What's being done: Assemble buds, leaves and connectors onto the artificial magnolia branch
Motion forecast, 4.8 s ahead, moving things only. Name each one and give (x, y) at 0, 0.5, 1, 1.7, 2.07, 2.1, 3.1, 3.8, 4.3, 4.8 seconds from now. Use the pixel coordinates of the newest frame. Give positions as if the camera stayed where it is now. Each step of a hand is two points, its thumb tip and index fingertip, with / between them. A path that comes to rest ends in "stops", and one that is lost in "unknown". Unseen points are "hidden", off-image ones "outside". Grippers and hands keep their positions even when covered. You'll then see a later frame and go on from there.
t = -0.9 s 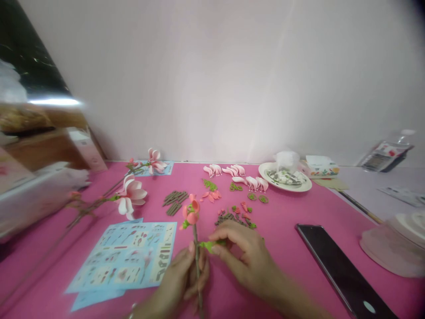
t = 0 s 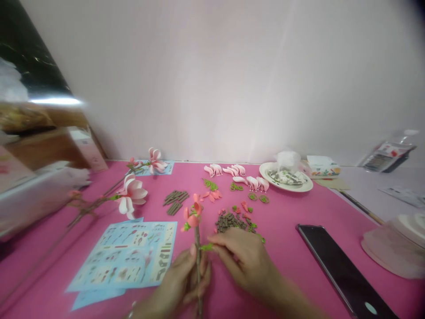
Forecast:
green plastic leaf: (207, 248) (213, 255) (213, 246) (209, 252) (208, 253) (208, 253) (214, 249) (213, 243) (219, 251) (215, 245)
left hand: (196, 244)/(203, 272) (203, 251)/(208, 278) (195, 241)/(203, 267) (197, 248)/(204, 278) (198, 249)/(205, 278) (198, 249)/(206, 278) (196, 245)/(203, 271) (195, 241)/(203, 266) (198, 247)/(204, 274) (195, 244)/(202, 269)
right hand: (219, 246)/(208, 245) (222, 246)/(215, 258) (216, 248)/(207, 247) (214, 251)/(212, 259) (215, 250)/(217, 262) (215, 250)/(219, 262) (215, 248)/(208, 245) (213, 254)/(210, 242) (213, 253)/(214, 255) (214, 250)/(211, 229)

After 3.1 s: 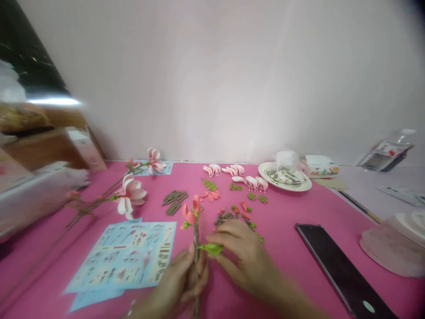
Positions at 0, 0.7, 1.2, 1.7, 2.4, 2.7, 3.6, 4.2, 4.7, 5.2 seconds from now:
artificial magnolia branch with coral petals: (197, 245) (194, 242) (199, 249) (196, 244) (200, 252) (201, 247) (205, 248) stops
green plastic leaf: (212, 249) (212, 243) (217, 250) (214, 245) (210, 251) (216, 248) (216, 248) (219, 254) (221, 253) (210, 252)
left hand: (195, 245)/(202, 270) (194, 241)/(202, 265) (197, 247)/(203, 274) (194, 243)/(201, 269) (197, 250)/(205, 280) (201, 246)/(207, 249) (205, 254)/(204, 252) (205, 255)/(205, 252) (208, 257)/(207, 256) (205, 253)/(206, 251)
right hand: (214, 248)/(207, 245) (212, 253)/(209, 241) (211, 253)/(212, 255) (213, 250)/(210, 229) (214, 250)/(210, 258) (216, 249)/(213, 260) (215, 249)/(212, 254) (214, 255)/(216, 265) (214, 253)/(219, 265) (214, 254)/(214, 264)

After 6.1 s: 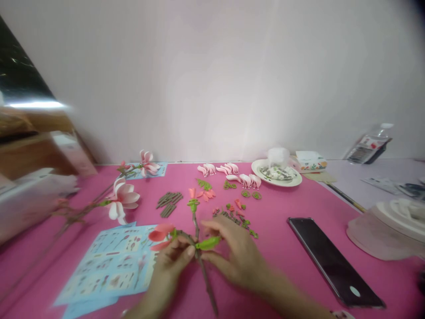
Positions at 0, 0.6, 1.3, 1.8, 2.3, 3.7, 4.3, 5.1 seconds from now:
artificial magnolia branch with coral petals: (197, 246) (199, 252) (189, 239) (188, 252) (183, 253) (190, 273) (192, 284) (198, 301)
green plastic leaf: (209, 243) (208, 253) (197, 230) (200, 244) (189, 245) (209, 280) (200, 280) (213, 314)
left hand: (194, 248)/(194, 249) (190, 246)/(193, 249) (186, 239)/(186, 240) (186, 240)/(186, 239) (186, 240)/(183, 234) (193, 261)/(191, 255) (198, 260)/(199, 254) (207, 276)/(207, 275)
right hand: (206, 251)/(203, 232) (210, 243)/(222, 270) (204, 244)/(211, 259) (203, 280)/(214, 286) (223, 222)/(225, 233) (238, 218)/(238, 225) (239, 222)/(235, 223) (236, 223)/(235, 225)

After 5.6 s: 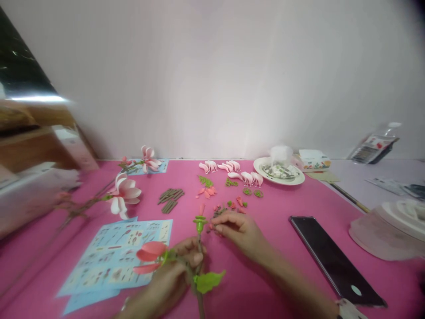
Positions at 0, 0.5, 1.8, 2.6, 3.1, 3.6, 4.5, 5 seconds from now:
green plastic leaf: (209, 282) (209, 275) (212, 285) (212, 282) (214, 282) (216, 285) (222, 293) (223, 296)
small brown connector piece: (212, 226) (208, 240) (204, 246) (203, 241) (203, 244) (203, 245) (206, 250) (207, 253)
left hand: (204, 254)/(205, 253) (202, 249)/(206, 247) (202, 252)/(201, 256) (203, 247)/(210, 237) (203, 247)/(202, 255) (202, 248)/(198, 258) (205, 261)/(199, 262) (207, 260)/(197, 266)
right hand: (217, 226)/(212, 224) (209, 241)/(211, 240) (206, 244)/(204, 247) (210, 241)/(203, 241) (210, 242)/(204, 244) (209, 242)/(204, 247) (216, 250)/(213, 257) (216, 254)/(216, 260)

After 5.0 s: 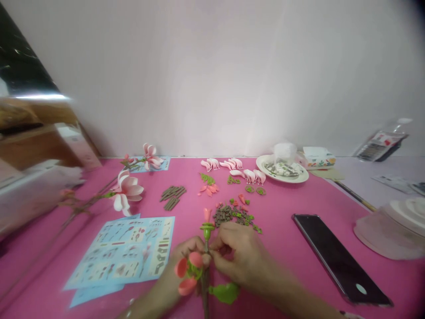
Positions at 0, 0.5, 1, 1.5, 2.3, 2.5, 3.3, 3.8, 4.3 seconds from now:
artificial magnolia branch with coral petals: (205, 284) (202, 284) (200, 284) (201, 285) (199, 286) (200, 287) (199, 281) (201, 274) (201, 277)
green plastic leaf: (226, 292) (223, 294) (220, 295) (221, 295) (218, 301) (219, 303) (217, 294) (220, 282) (219, 287)
right hand: (219, 251)/(219, 257) (218, 249)/(217, 259) (215, 244)/(215, 252) (217, 248)/(216, 256) (215, 247)/(213, 256) (215, 248)/(214, 256) (212, 251)/(209, 254) (214, 244)/(209, 246) (217, 243)/(216, 252)

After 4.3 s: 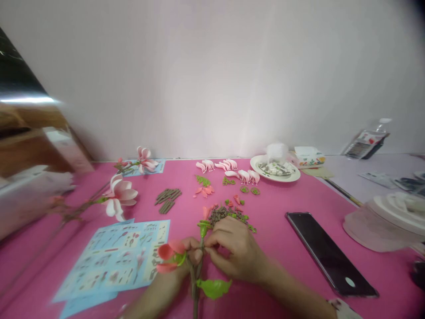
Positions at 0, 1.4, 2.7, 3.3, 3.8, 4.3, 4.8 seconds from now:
artificial magnolia branch with coral petals: (196, 279) (195, 278) hidden (195, 285) (194, 283) (194, 286) (194, 287)
green plastic leaf: (214, 288) (216, 289) hidden (216, 295) (213, 292) (214, 299) (212, 302)
right hand: (212, 244)/(211, 253) (209, 244)/(207, 254) (211, 246)/(212, 254) (212, 252)/(209, 257) (204, 249)/(206, 253) (200, 253)/(205, 251) (201, 248)/(204, 251)

